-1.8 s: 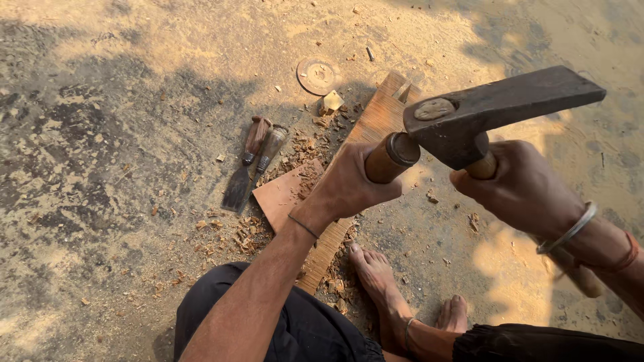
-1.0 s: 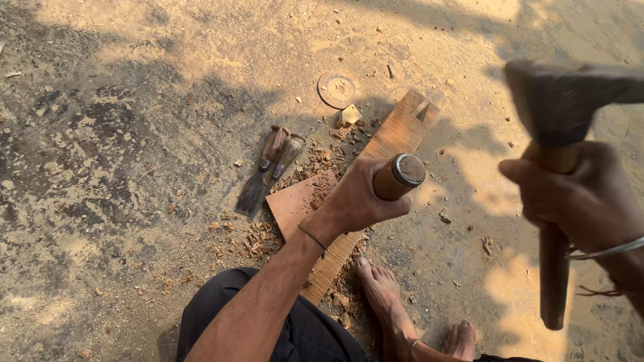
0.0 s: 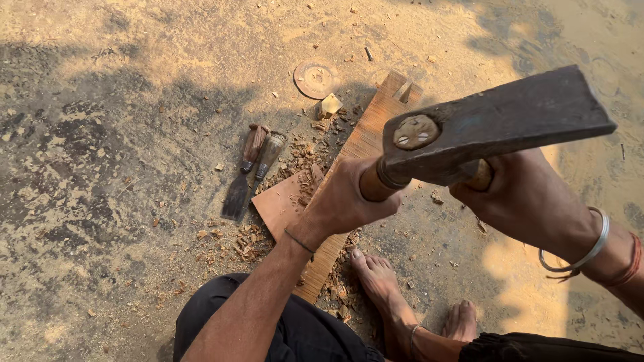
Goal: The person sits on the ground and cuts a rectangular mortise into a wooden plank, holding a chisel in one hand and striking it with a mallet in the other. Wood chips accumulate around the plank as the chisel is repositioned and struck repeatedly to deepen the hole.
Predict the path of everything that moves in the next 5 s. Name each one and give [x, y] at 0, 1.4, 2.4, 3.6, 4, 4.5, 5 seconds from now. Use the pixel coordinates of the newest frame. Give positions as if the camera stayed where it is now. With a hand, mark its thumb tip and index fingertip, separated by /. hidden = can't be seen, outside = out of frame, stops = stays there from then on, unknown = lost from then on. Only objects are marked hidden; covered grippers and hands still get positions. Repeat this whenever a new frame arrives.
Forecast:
wood-handled chisel with metal ring: [376, 181] [310, 141] [317, 148] [410, 201] [395, 183] [333, 155] [421, 208]
adze-like hammer with wooden handle: [473, 161] [510, 229] [502, 232] [515, 213] [495, 199] [541, 196] [617, 216]
left hand: [398, 197]/[393, 186] [350, 135]/[336, 140] [360, 141]/[346, 147] [434, 215]/[426, 188] [427, 201]/[420, 171] [377, 149]/[359, 150] [440, 222]/[435, 193]
right hand: [449, 193]/[448, 173] [466, 209]/[475, 233] [461, 212]/[468, 235] [485, 197]/[493, 203] [467, 212]/[472, 195] [486, 197]/[497, 213] [547, 189]/[561, 220]

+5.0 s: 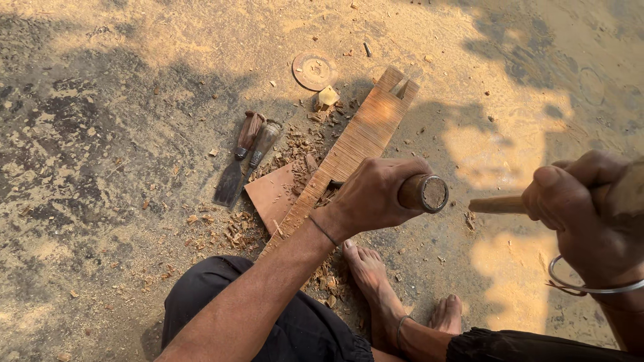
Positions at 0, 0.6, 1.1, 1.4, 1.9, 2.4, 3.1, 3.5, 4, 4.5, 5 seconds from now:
wood-handled chisel with metal ring: [413, 192] [408, 184] [385, 164] [380, 144] [359, 104] [353, 100] [356, 91] [374, 125] [394, 100] [404, 126] [374, 101]
adze-like hammer with wooden handle: [599, 201] [493, 199] [478, 174] [496, 199] [492, 211] [504, 214] [512, 219] [508, 214] [507, 213] [514, 212] [516, 209]
left hand: [431, 206]/[428, 177] [430, 197]/[433, 165] [409, 174]/[399, 158] [403, 149]/[394, 139] [378, 96]/[373, 93] [372, 89]/[364, 90] [393, 72]/[375, 88] [407, 122]/[396, 109] [408, 120]/[396, 100] [416, 140]/[404, 122] [395, 103]/[382, 98]
right hand: [535, 175]/[546, 205] [530, 182]/[539, 202] [452, 194]/[454, 181] [450, 196]/[460, 215] [449, 201]/[459, 219] [463, 197]/[477, 220] [475, 203]/[483, 222] [472, 197]/[481, 223] [471, 196]/[484, 221] [479, 193]/[491, 221] [481, 193]/[493, 218]

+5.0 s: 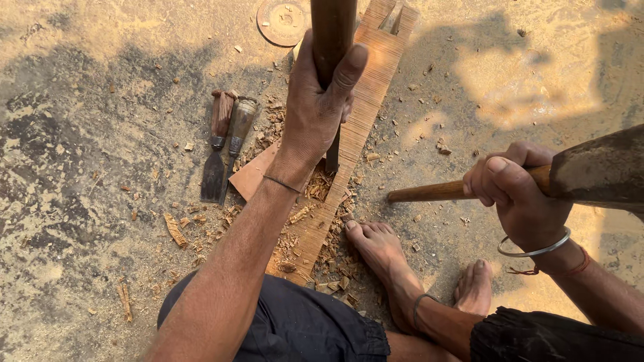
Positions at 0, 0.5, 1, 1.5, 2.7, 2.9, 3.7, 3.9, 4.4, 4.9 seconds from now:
wood-handled chisel with metal ring: [333, 65] [363, 86] [398, 60] [386, 51] [359, 56] [372, 57] [384, 59] [377, 65] [364, 62] [386, 66]
adze-like hammer with wooden handle: [545, 180] [540, 185] [538, 178] [542, 94] [532, 90] [528, 93] [505, 71] [517, 69] [535, 97] [531, 77]
left hand: [355, 68]/[348, 55] [392, 104]/[365, 61] [413, 66]/[400, 26] [404, 63]/[391, 27] [393, 58]/[376, 31] [400, 62]/[380, 35] [396, 71]/[384, 49] [394, 79]/[382, 61] [390, 65]/[375, 51] [399, 79]/[385, 61]
right hand: [497, 162]/[514, 193] [489, 171]/[505, 199] [482, 172]/[497, 197] [334, 210]/[350, 216] [483, 34]/[504, 51] [489, 30]/[512, 47] [460, 54]/[475, 52] [452, 48]/[467, 44] [484, 28]/[495, 38] [475, 39]/[487, 35]

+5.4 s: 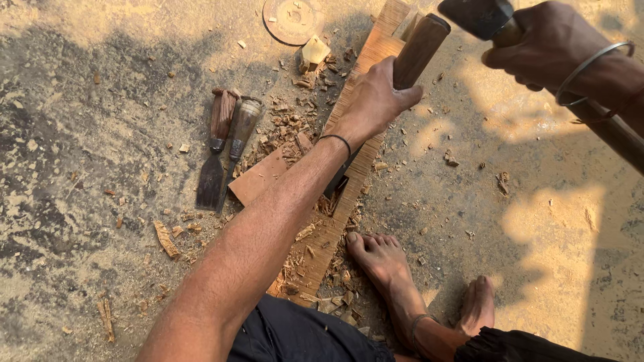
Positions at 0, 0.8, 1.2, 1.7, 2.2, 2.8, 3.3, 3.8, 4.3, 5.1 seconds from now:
wood-handled chisel with metal ring: [404, 78] [389, 77] [383, 70] [416, 129] [297, 154] [340, 168] [372, 188] [366, 184] [366, 180] [324, 157]
adze-like hammer with wooden handle: [538, 65] [554, 110] [533, 87] [549, 91] [547, 176] [570, 159] outside outside [488, 154] [569, 201]
left hand: [421, 90]/[401, 72] [431, 81]/[395, 71] [415, 81]/[378, 72] [461, 135]/[430, 109] [355, 133]/[334, 145] [389, 171]/[373, 169] [411, 200]/[395, 164] [391, 206]/[382, 173] [390, 191]/[378, 169] [371, 171]/[352, 175]
right hand: [496, 59]/[510, 53] [518, 50]/[525, 69] [467, 83]/[482, 82] [507, 85]/[516, 108] [505, 153]/[514, 176] [534, 134]/[534, 160] outside [361, 237]/[366, 219] [456, 204]/[475, 201] [510, 180]/[519, 203]

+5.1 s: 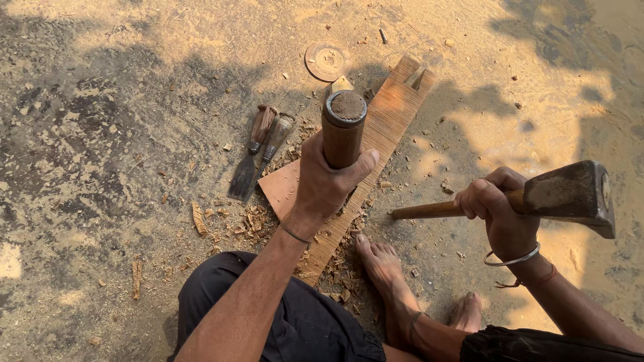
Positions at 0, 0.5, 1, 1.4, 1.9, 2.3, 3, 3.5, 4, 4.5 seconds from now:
wood-handled chisel with metal ring: [341, 144] [397, 193] [398, 181] [393, 188] [380, 121] [368, 240] [304, 203] [373, 152] [362, 158] [355, 137]
adze-like hammer with wooden handle: [523, 201] [513, 195] [494, 170] [562, 156] [520, 182] [519, 210] [509, 197] [523, 197] [548, 120] [485, 153]
left hand: [374, 157]/[360, 160] [406, 207]/[407, 179] [404, 195]/[406, 177] [401, 200]/[393, 188] [398, 143]/[384, 134] [386, 251]/[379, 232] [344, 207]/[330, 206] [396, 166]/[384, 160] [389, 171]/[377, 163] [373, 138]/[358, 142]
right hand: [480, 184]/[487, 203] [466, 188]/[468, 203] [481, 180]/[491, 176] [493, 195]/[501, 167] [471, 183]/[477, 198] [476, 199]/[489, 217] [472, 191]/[483, 208] [477, 193]/[485, 210] [352, 244]/[349, 231] [436, 176]/[457, 187]

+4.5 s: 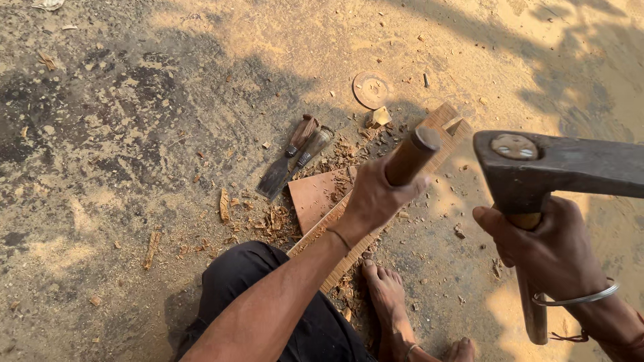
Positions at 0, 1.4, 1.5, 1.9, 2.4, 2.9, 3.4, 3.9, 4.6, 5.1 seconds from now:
wood-handled chisel with metal ring: [404, 165] [400, 162] [390, 159] [381, 159] [427, 176] [430, 131] [436, 136] [443, 144] [429, 143] [435, 143]
adze-like hammer with wooden handle: [523, 206] [512, 250] [516, 249] [520, 256] [522, 252] [539, 247] [541, 239] [549, 243] [554, 247] [552, 205]
left hand: [421, 170]/[404, 170] [432, 179]/[413, 175] [430, 173]/[412, 174] [422, 169]/[399, 177] [451, 187]/[446, 177] [454, 145]/[439, 136] [448, 153]/[437, 145] [458, 157]/[442, 152] [445, 155]/[430, 153] [435, 158]/[427, 150]
right hand: [473, 217]/[490, 231] [475, 234]/[481, 249] [479, 233]/[484, 248] [483, 240]/[495, 254] [486, 238]/[492, 254] [504, 229]/[513, 246] [505, 225]/[512, 241] [513, 223]/[519, 244] [517, 229]/[523, 251] [522, 199]/[535, 214]

